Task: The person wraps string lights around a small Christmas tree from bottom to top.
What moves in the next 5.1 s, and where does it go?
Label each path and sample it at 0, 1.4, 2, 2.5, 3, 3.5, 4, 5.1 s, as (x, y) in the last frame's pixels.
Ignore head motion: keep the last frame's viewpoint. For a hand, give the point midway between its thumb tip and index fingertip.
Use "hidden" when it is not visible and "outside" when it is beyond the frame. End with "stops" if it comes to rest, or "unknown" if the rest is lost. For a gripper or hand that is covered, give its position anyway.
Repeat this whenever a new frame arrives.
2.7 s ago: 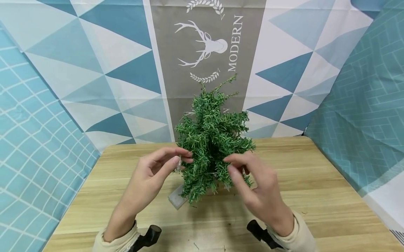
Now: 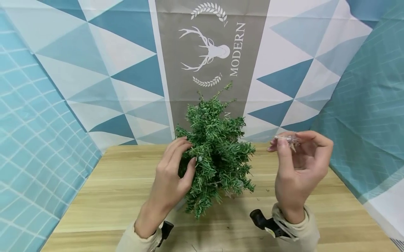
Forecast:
string lights with white bulbs and clear stars: (285, 141) (248, 112) (238, 111) (224, 100) (200, 105) (198, 105) (195, 110) (206, 117)
left hand: (189, 153) (172, 141) (173, 123) (187, 105) (197, 107) (196, 102) (189, 111) (199, 117)
right hand: (289, 138) (267, 86) (243, 85) (224, 87) (214, 97) (217, 115) (219, 118) (202, 118)

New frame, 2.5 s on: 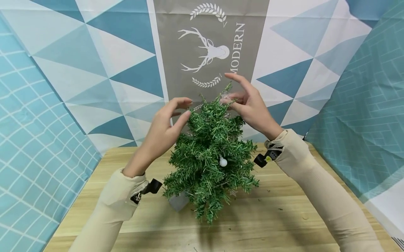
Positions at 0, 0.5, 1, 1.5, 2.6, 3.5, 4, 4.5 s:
string lights with white bulbs and clear stars: (225, 102) (200, 107) (198, 106) (196, 112) (208, 119) (213, 95) (208, 98) hidden
left hand: (187, 107) (198, 109) (197, 104) (190, 113) (201, 120) (198, 106) (196, 108) (195, 113)
right hand: (225, 88) (215, 98) (217, 116) (220, 120) (204, 121) (213, 89) (207, 87) unknown

